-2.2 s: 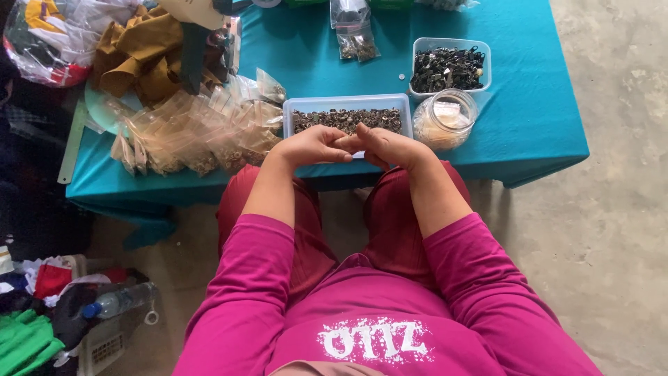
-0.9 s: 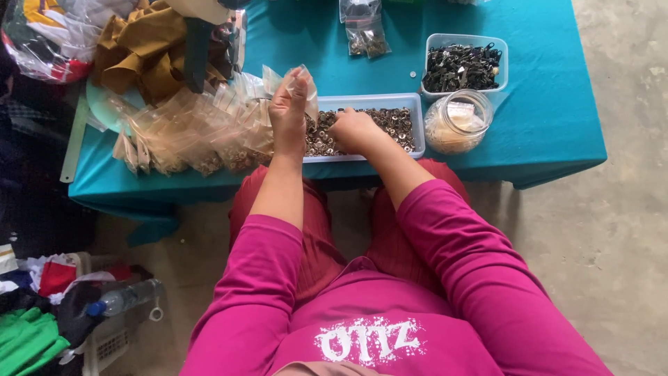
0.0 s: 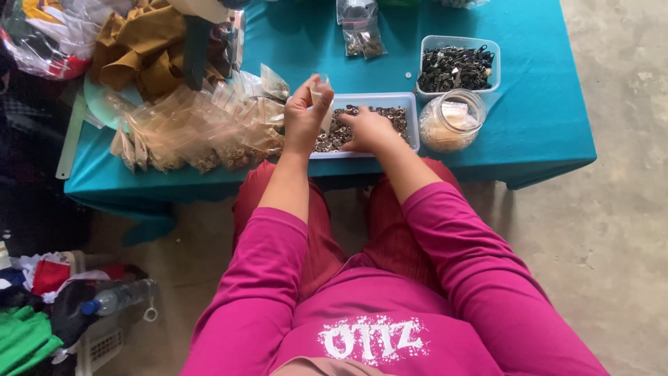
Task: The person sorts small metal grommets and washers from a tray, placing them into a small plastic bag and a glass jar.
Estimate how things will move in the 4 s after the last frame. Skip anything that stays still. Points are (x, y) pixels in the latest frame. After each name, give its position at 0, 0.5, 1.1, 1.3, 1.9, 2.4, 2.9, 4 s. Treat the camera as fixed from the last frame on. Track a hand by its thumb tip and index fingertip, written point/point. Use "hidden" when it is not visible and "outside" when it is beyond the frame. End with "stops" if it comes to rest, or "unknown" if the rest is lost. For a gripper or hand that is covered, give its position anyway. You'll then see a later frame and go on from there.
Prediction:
small clear zip bag: (325, 104) (330, 112) (343, 115) stops
handful of metal grommets: hidden (359, 122) (358, 111) (356, 112) (358, 109) stops
left hand: (331, 89)/(317, 76) (346, 119)/(332, 96) (350, 124)/(343, 105) (351, 122)/(345, 104) (353, 123)/(348, 107) stops
right hand: (340, 150)/(342, 119) (362, 135)/(354, 127) (363, 112)/(359, 97) (357, 112)/(354, 98) stops

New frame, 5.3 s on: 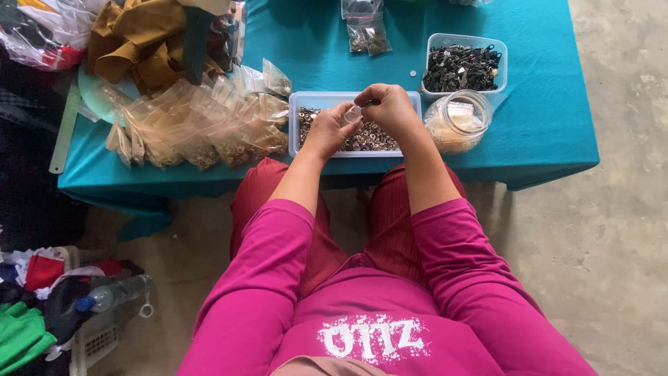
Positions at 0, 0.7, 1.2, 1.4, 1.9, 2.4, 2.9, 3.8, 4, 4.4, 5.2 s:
small clear zip bag: (352, 115) (352, 115) (345, 112) (336, 108) (347, 122) (335, 104) (352, 117) stops
left hand: (362, 119)/(359, 108) (362, 122)/(358, 104) (352, 122)/(346, 99) (349, 108)/(339, 93) (353, 138)/(349, 105) (351, 110)/(339, 89) (362, 131)/(358, 104) stops
right hand: (366, 112)/(355, 101) (363, 101)/(348, 97) (369, 124)/(363, 113) (357, 147)/(352, 129) (371, 137)/(360, 130) (368, 114)/(366, 102) (376, 108)/(373, 94) (371, 115)/(366, 97) (370, 115)/(366, 98) (367, 117)/(364, 97) (365, 119)/(361, 99)

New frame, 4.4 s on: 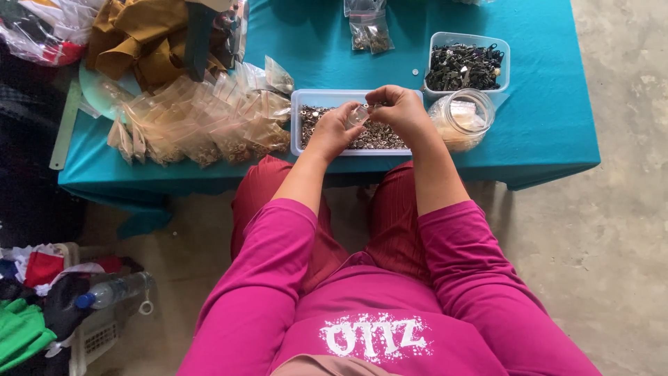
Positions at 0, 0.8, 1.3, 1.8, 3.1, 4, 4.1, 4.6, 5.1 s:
small clear zip bag: (357, 115) (356, 114) (356, 115) (355, 115) (353, 123) (357, 102) (358, 103) (344, 94) (257, 66)
left hand: (363, 129)/(361, 105) (364, 128)/(363, 105) (364, 128)/(362, 105) (364, 128)/(363, 105) (349, 107)/(353, 84) (364, 103)/(367, 95) (359, 99)/(365, 93) (342, 91)/(348, 88) (251, 70)/(249, 54)
right hand: (369, 116)/(366, 96) (367, 118)/(363, 98) (371, 114)/(361, 99) (370, 114)/(359, 99) (355, 107)/(353, 104) (364, 91)/(369, 89) (364, 91)/(368, 90) (361, 115)/(366, 97) (363, 109)/(363, 98)

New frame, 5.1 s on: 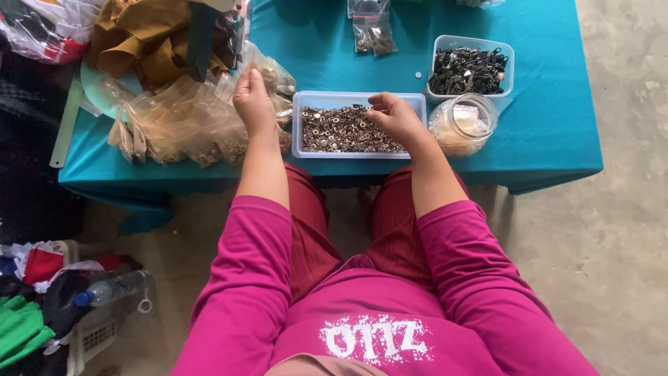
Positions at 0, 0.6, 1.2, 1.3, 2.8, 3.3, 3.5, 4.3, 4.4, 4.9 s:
small clear zip bag: (261, 69) (276, 80) stops
small clear zip bag: hidden hidden hidden hidden (373, 215) (389, 242) (388, 281) (364, 194) (342, 156) (335, 105)
left hand: (255, 73)/(253, 56) (270, 95)/(272, 96) (267, 97)/(244, 78) (267, 98)/(245, 78) (376, 196)/(385, 192) (393, 242)/(396, 239) (403, 294)/(404, 291) (369, 199)/(367, 190) (354, 150)/(347, 139) (359, 115)/(338, 84)
right hand: (366, 114)/(367, 102) (376, 117)/(376, 100) (458, 113)/(457, 110) (453, 108)/(460, 113) (411, 251)/(400, 245) (399, 257)/(398, 247) (392, 282)/(392, 276) (404, 175)/(395, 167) (388, 132)/(380, 123) (350, 142)/(350, 137)

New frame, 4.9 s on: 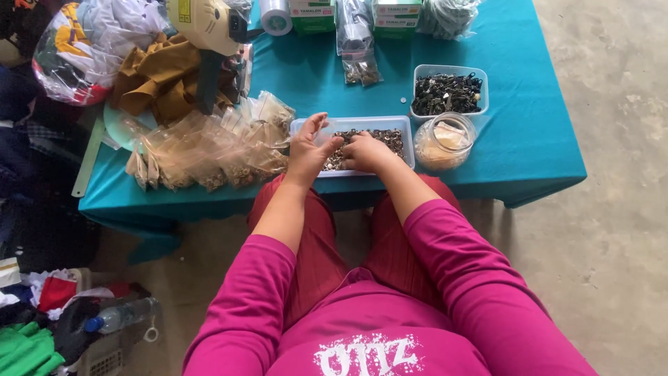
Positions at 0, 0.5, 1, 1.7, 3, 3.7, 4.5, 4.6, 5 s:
small clear zip bag: (324, 131) (334, 134) (337, 136) (346, 139) (349, 142) stops
handful of metal grommets: hidden hidden (372, 140) (363, 133) stops
left hand: (345, 138)/(326, 113) (346, 143)/(334, 118) (347, 149)/(338, 126) (348, 149)/(345, 130) (353, 154)/(349, 135) stops
right hand: (343, 165)/(343, 160) (361, 167)/(358, 159) (370, 136)/(367, 125) (366, 134)/(365, 119) (361, 136)/(358, 121) (359, 141)/(357, 124) (358, 138)/(354, 125) stops

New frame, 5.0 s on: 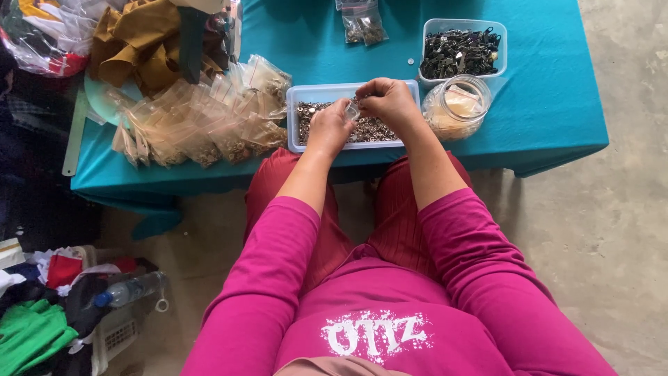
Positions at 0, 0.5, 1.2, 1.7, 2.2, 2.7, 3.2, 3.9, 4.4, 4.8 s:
small clear zip bag: (352, 110) (351, 111) (350, 113) (349, 112) (348, 112) (348, 109) (331, 102) (342, 108) (348, 110) (350, 111)
left hand: (354, 123)/(350, 104) (354, 124)/(351, 105) (359, 126)/(353, 106) (354, 124)/(352, 106) (354, 124)/(351, 106) (354, 121)/(352, 106) (340, 102)/(332, 87) (350, 118)/(346, 102) (354, 122)/(351, 105) (354, 122)/(351, 107)
right hand: (360, 102)/(354, 89) (361, 103)/(352, 91) (363, 108)/(351, 98) (356, 105)/(349, 95) (360, 102)/(348, 98) (359, 97)/(349, 89) (352, 139)/(344, 121) (367, 101)/(362, 88) (361, 95)/(358, 86) (360, 104)/(356, 90)

